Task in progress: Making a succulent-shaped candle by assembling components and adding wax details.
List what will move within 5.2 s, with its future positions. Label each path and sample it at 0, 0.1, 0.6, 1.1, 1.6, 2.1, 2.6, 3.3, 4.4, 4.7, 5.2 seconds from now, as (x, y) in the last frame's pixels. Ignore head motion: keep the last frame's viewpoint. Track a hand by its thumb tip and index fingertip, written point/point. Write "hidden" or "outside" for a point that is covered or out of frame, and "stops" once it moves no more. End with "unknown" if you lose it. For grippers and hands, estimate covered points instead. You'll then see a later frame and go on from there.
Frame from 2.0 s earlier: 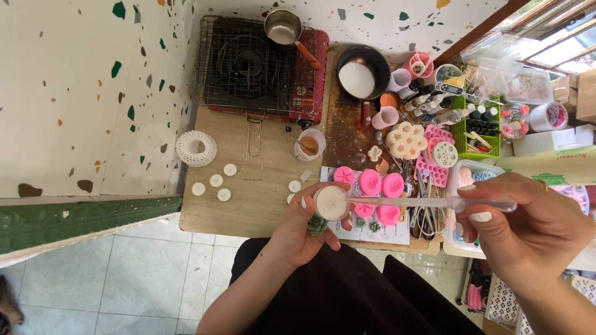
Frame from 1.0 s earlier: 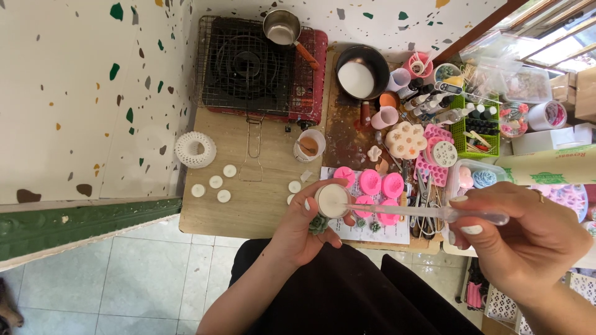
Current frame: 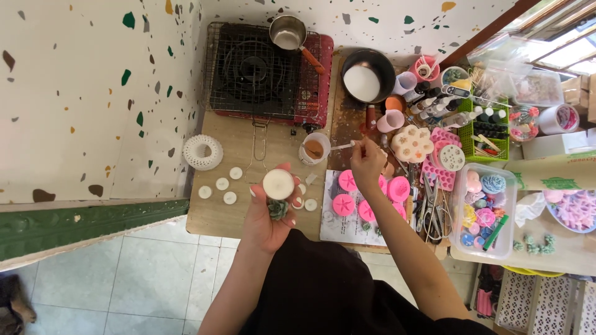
clear plastic pipette: (343, 146) (344, 145) (364, 152) (378, 172) hidden hidden hidden hidden hidden hidden hidden
white tealight candle in clear cup: (278, 183) (278, 181) (299, 180) (327, 177) (349, 173) (374, 182) (381, 179) (380, 180) (377, 187) (376, 190) (378, 194)
green wax succulent: (277, 208) (277, 207) (298, 207) (326, 206) (340, 203) (406, 180) (403, 180) (397, 178) (387, 186) (384, 188) (385, 193)
left hand: (249, 189)/(286, 167) (249, 187)/(285, 165) (271, 183)/(309, 165) (299, 179)/(338, 162) (319, 172)/(359, 156) (351, 178)/(382, 165) (360, 176)/(391, 162) (360, 176)/(390, 161) (355, 178)/(392, 168) (354, 182)/(392, 173) (358, 186)/(393, 179)
right hand: (355, 141)/(357, 145) (355, 142)/(356, 145) (369, 170)/(371, 160) (346, 222)/(356, 208) (341, 218)/(356, 194) (423, 195)/(419, 166) (410, 199)/(417, 166) (400, 195)/(409, 166) (391, 209)/(399, 175) (402, 202)/(399, 178) (402, 207)/(398, 186)

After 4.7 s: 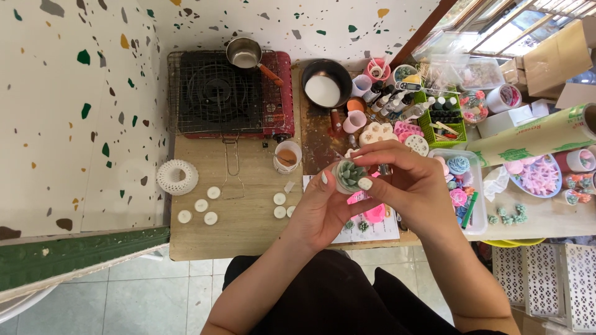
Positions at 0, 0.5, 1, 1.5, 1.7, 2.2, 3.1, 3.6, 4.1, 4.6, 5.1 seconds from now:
white tealight candle in clear cup: (345, 177) (348, 180) (347, 181) (342, 177) (339, 177) (338, 174) (340, 175) (342, 177) (343, 178) (341, 178) (313, 183)
green wax succulent: (351, 173) (353, 177) (351, 178) (344, 175) (341, 175) (340, 173) (345, 172) (348, 176) (348, 177) (346, 177) (312, 181)
left hand: (322, 172)/(358, 160) (326, 175)/(360, 165) (327, 177)/(351, 168) (329, 180)/(338, 171) (331, 180)/(336, 171) (331, 179)/(336, 171) (332, 179)/(336, 171) (326, 177)/(336, 172) (327, 177)/(336, 173) (326, 174)/(336, 174) (276, 194)/(279, 190)
right hand: (367, 182)/(361, 160) (369, 187)/(361, 167) (367, 189)/(361, 169) (356, 179)/(352, 166) (351, 178)/(348, 166) (350, 176)/(347, 167) (353, 181)/(352, 160) (350, 188)/(346, 167) (350, 189)/(346, 168) (347, 189)/(344, 165) (312, 191)/(313, 173)

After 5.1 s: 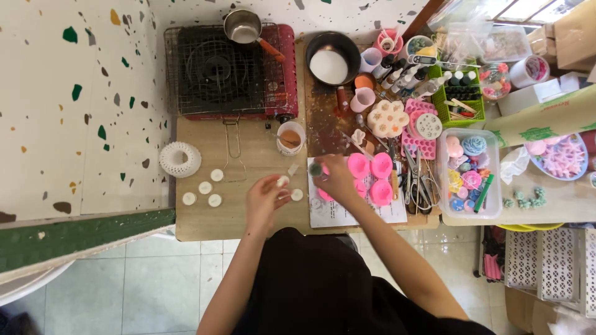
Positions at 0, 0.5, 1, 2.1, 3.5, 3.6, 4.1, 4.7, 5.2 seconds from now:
white tealight candle in clear cup: (316, 170) (298, 177) (301, 184) stops
green wax succulent: (315, 168) (297, 176) (301, 183) stops
white tealight candle in clear cup: (297, 195) (297, 195) (297, 195) (297, 193) (368, 263) (368, 261) (367, 253) (362, 250) (361, 250)
green wax succulent: (368, 210) (368, 210) (368, 210) (366, 195) (390, 239) (388, 238) (384, 235) (384, 259) (381, 263)
left hand: (277, 181)/(281, 177) (267, 204)/(263, 200) (278, 204)/(270, 191) (299, 202)/(294, 186) (362, 265)/(356, 220) (363, 264)/(357, 220) (363, 260)/(355, 216) (357, 265)/(359, 211) (347, 255)/(362, 210)
right hand: (315, 178)/(316, 159) (307, 184)/(297, 170) (363, 214)/(368, 201) (378, 199)/(367, 191) (393, 246)/(384, 204) (391, 246)/(384, 204) (382, 246)/(383, 207) (376, 266)/(385, 232) (377, 267)/(378, 242)

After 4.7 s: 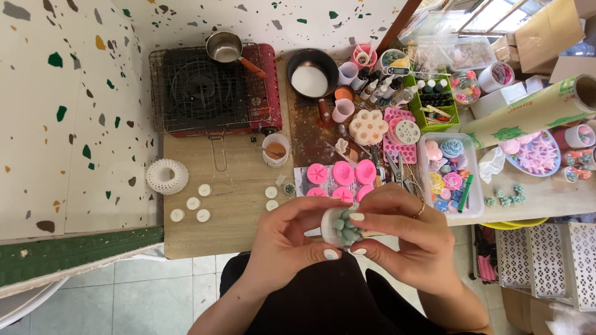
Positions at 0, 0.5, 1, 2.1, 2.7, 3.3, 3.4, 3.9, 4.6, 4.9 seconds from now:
clear plastic pipette: (339, 154) (339, 154) (339, 154) (339, 154) (339, 154) (339, 154) (339, 154) (339, 154) (351, 156) (325, 133)
white tealight candle in clear cup: (332, 226) (332, 228) (331, 239) (316, 229) (267, 182) (222, 177) (222, 177) (245, 188) (244, 172) (249, 169)
green wax succulent: (347, 227) (343, 230) (343, 240) (423, 214) (370, 254) (290, 224) (282, 221) (255, 211) (251, 198) (253, 194)
left hand: (336, 251)/(338, 201) (327, 243)/(342, 202) (324, 256)/(343, 212) (298, 243)/(329, 203) (262, 188)/(271, 167) (212, 175)/(234, 163) (213, 181)/(236, 172) (232, 188)/(255, 186) (230, 173)/(254, 166) (238, 171)/(256, 157)
right hand: (354, 249)/(358, 216) (354, 251)/(352, 225) (362, 260)/(362, 218) (416, 234)/(435, 200) (360, 272)/(387, 236) (354, 213)/(356, 206) (341, 216)/(348, 210) (312, 185)/(311, 177) (359, 165)/(362, 161) (346, 143)/(345, 136)

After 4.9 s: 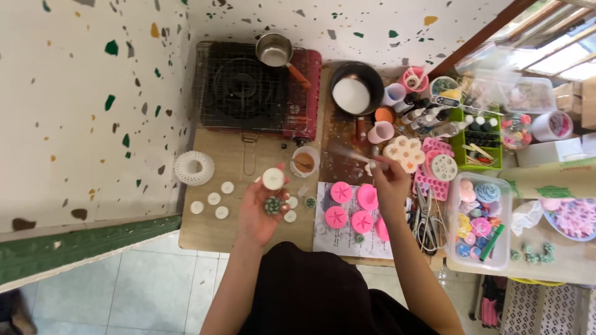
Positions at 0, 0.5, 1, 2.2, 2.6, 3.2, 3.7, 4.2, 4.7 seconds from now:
clear plastic pipette: (358, 156) (311, 156) (310, 156) (434, 230) (427, 254) (426, 265) (435, 271) (428, 280) (427, 280)
white tealight candle in clear cup: (273, 179) (275, 180) (273, 179) (327, 223) (327, 237) (330, 244) (332, 246) (332, 251) (334, 253)
green wax succulent: (272, 205) (272, 205) (271, 204) (303, 256) (302, 273) (304, 279) (306, 277) stops
left hand: (262, 180)/(282, 168) (261, 180)/(283, 169) (258, 179)/(281, 169) (310, 233)/(329, 201) (311, 254)/(329, 212) (313, 258)/(331, 217) (312, 255)/(338, 223) (309, 246)/(347, 236) (310, 244)/(347, 240)
right hand: (375, 168)/(376, 159) (325, 156)/(324, 152) (318, 156)/(318, 154) (500, 226)/(480, 211) (482, 250)/(468, 230) (477, 254)/(469, 239) (479, 259)/(473, 242) (470, 261)/(464, 241) (465, 260)/(462, 241)

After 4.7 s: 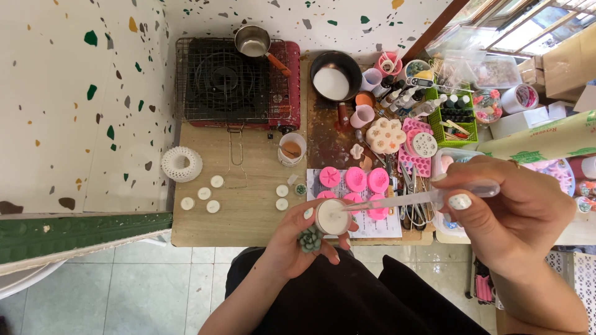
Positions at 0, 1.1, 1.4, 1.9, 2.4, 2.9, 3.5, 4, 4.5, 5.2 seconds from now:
clear plastic pipette: (421, 197) (425, 199) (430, 210) (425, 214) (429, 208) (427, 199) (423, 202) (383, 154) (322, 144) (357, 165)
white tealight candle in clear cup: (332, 216) (334, 215) (333, 213) (335, 214) (333, 214) (334, 213) (332, 213) (278, 196) (272, 205) (303, 184)
green wax succulent: (310, 240) (309, 240) (309, 239) (311, 240) (309, 239) (309, 239) (308, 239) (268, 224) (263, 234) (298, 215)
left hand: (309, 209)/(343, 204) (313, 212)/(345, 198) (311, 211)/(344, 198) (313, 214)/(344, 196) (311, 213)/(342, 195) (312, 213)/(344, 194) (311, 212)/(341, 194) (260, 202)/(286, 178) (249, 212)/(278, 186) (282, 186)/(314, 169)
right hand: (452, 191)/(449, 177) (457, 191)/(454, 178) (463, 203)/(462, 189) (453, 209)/(453, 193) (459, 201)/(460, 188) (457, 192)/(457, 180) (451, 195)/(454, 182) (419, 143)/(417, 143) (334, 137)/(337, 143) (361, 171)/(365, 166)

